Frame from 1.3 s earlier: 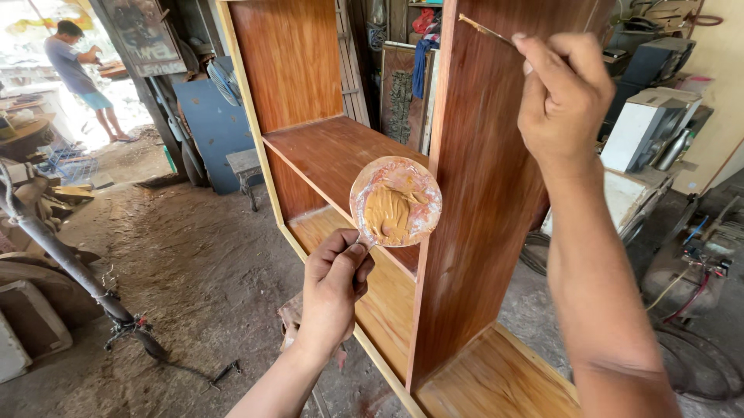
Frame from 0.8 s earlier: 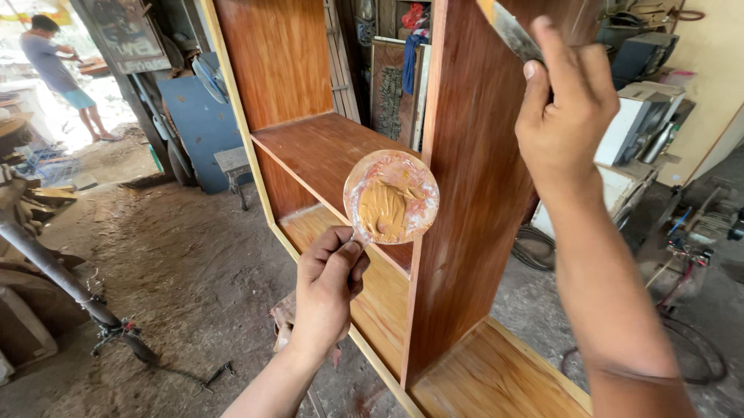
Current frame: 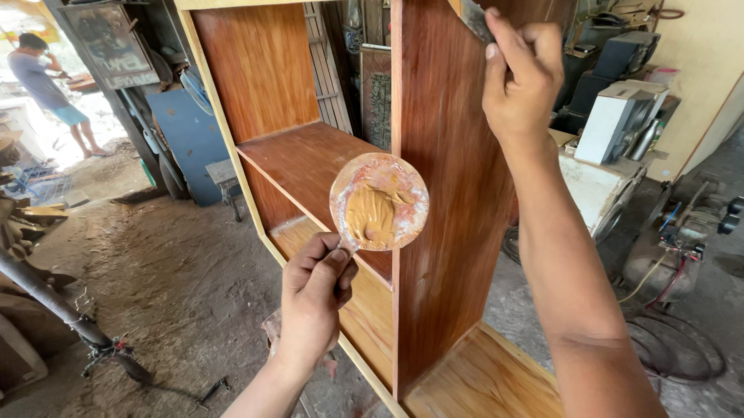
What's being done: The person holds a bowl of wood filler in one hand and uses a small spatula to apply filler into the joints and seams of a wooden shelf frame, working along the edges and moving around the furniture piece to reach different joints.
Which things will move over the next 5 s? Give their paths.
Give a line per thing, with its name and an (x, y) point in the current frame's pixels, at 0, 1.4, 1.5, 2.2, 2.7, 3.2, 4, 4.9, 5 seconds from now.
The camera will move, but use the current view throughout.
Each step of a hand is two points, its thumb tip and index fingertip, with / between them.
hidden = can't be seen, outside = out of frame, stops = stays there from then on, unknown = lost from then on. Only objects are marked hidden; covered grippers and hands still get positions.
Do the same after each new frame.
small round bowl of wood filler with handle: (379, 202) outside outside outside outside outside outside outside outside
small metal spatula with dark handle: (477, 21) outside outside outside outside outside outside outside outside
left hand: (338, 255)/(352, 247) outside outside outside outside outside outside outside outside
right hand: (507, 52)/(505, 25) outside outside outside outside outside outside outside outside

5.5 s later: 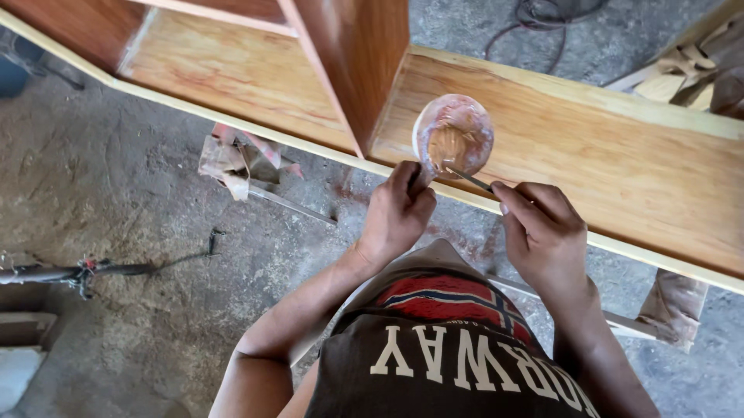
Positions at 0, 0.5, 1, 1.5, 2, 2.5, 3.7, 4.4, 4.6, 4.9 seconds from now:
small round bowl of wood filler with handle: (453, 137) (391, 116) (324, 42) (329, 47) (323, 29) (315, 20) (336, 31) (422, 3) (443, 15) (449, 11)
small metal spatula with dark handle: (477, 182) (439, 148) hidden hidden hidden hidden hidden hidden hidden hidden
left hand: (426, 189)/(416, 187) (376, 173)/(373, 170) (317, 137)/(324, 130) (318, 129)/(323, 124) (313, 115)/(316, 109) (304, 110)/(308, 102) (314, 113)/(318, 107) (372, 99)/(373, 99) (392, 99)/(392, 96) (399, 98)/(400, 95)
right hand: (509, 203)/(499, 185) (474, 157)/(459, 139) unknown

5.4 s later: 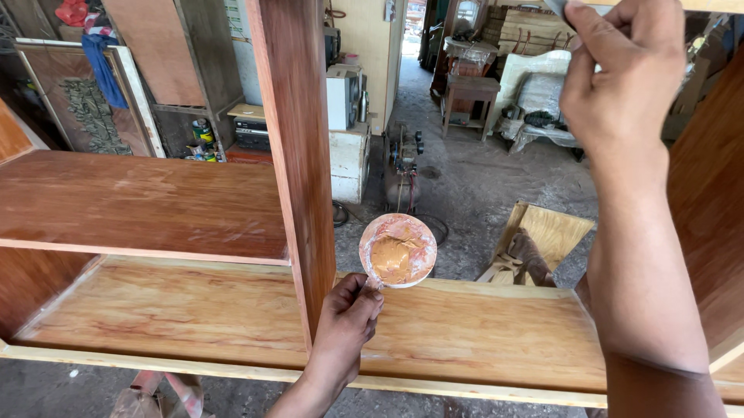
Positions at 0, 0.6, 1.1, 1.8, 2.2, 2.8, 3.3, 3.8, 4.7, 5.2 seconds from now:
small round bowl of wood filler with handle: (398, 250) (399, 248) (399, 252) (364, 263) (298, 268) (201, 282) (178, 278) (147, 258) (139, 271) (144, 264)
small metal spatula with dark handle: (559, 9) (566, 11) (555, 17) (457, 44) (298, 9) outside outside outside outside outside
left hand: (378, 295)/(378, 294) (379, 292)/(378, 293) (380, 296)/(378, 296) (350, 308)/(350, 307) (285, 322)/(289, 318) (192, 338)/(197, 336) (170, 334)/(177, 329) (126, 313)/(131, 307) (113, 322)/(119, 322) (118, 313)/(122, 313)
right hand: (602, 46)/(581, 13) (597, 45)/(580, 11) (596, 50)/(575, 2) (486, 84)/(466, 55) (356, 54)/(321, 24) (252, 13)/outside (265, 36)/(227, 3) (280, 40)/outside (256, 40)/outside (256, 40)/outside

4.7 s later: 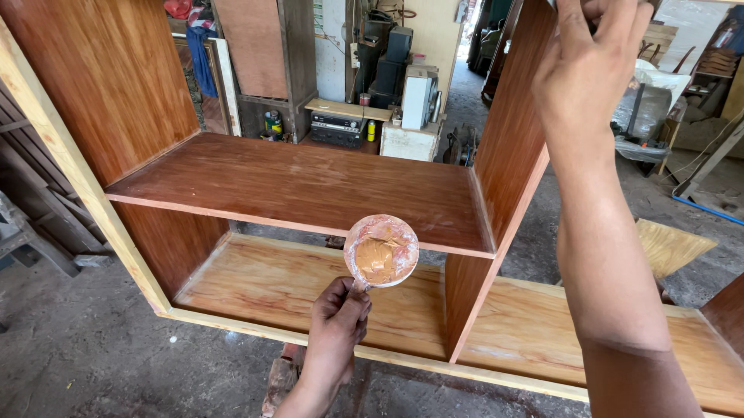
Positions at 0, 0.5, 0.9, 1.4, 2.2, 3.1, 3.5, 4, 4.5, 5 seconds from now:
small round bowl of wood filler with handle: (381, 250) (386, 243) (384, 245) (382, 242) (377, 244) (378, 247) (373, 248) (355, 242) (315, 247) (300, 254)
small metal spatula with dark handle: (555, 5) (537, 5) (541, 5) (547, 4) outside (532, 2) (565, 5) (431, 7) hidden hidden
left hand: (362, 294)/(365, 295) (366, 286)/(368, 287) (364, 287)/(365, 288) (362, 287)/(363, 285) (357, 285)/(360, 287) (357, 289)/(360, 292) (354, 288)/(358, 291) (340, 288)/(341, 286) (305, 294)/(309, 293) (292, 303)/(295, 298)
right hand: (583, 45)/outside (567, 44)/(555, 6) (566, 39)/outside (578, 42)/(563, 4) (582, 41)/(573, 4) (552, 43)/outside (564, 34)/outside (461, 46)/(443, 17) (371, 2)/outside (369, 11)/outside

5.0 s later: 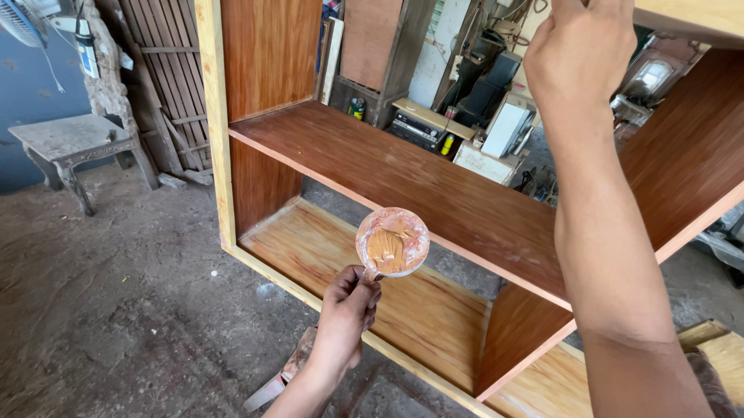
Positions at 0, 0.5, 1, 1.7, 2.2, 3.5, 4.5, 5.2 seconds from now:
small round bowl of wood filler with handle: (393, 242) (389, 242) (390, 241) (383, 253) (310, 338) outside outside outside
small metal spatula with dark handle: hidden hidden hidden hidden (434, 337) outside outside outside
left hand: (371, 285)/(375, 281) (368, 282)/(371, 283) (367, 282)/(372, 283) (363, 299)/(365, 295) (305, 368)/(307, 364) outside outside outside
right hand: (562, 29)/outside (558, 30)/outside (548, 22)/(541, 8) (524, 50)/(516, 20) (444, 343)/(439, 330) outside outside outside

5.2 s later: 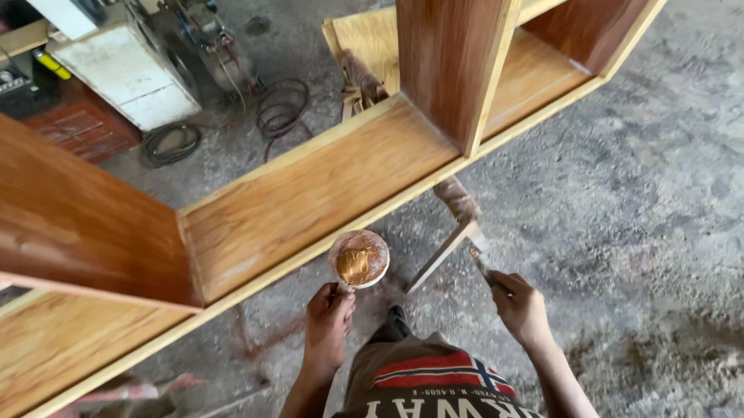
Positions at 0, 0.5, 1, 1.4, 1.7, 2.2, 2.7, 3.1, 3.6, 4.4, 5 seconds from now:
small round bowl of wood filler with handle: (359, 259) (385, 195) (397, 87) (367, 60) (333, 76) (280, 114) (275, 124) (277, 126) (278, 128) stops
small metal spatula with dark handle: (485, 271) (469, 213) (510, 28) outside outside outside outside outside outside outside outside
left hand: (351, 293)/(350, 293) (373, 227)/(372, 230) (394, 137)/(390, 137) (370, 116)/(370, 115) (340, 128)/(340, 131) (289, 160)/(288, 162) (280, 165)/(277, 168) (280, 168)/(278, 171) stops
right hand: (496, 288)/(491, 272) (479, 227)/(474, 214) (525, 52)/(518, 26) outside outside outside outside outside outside outside outside

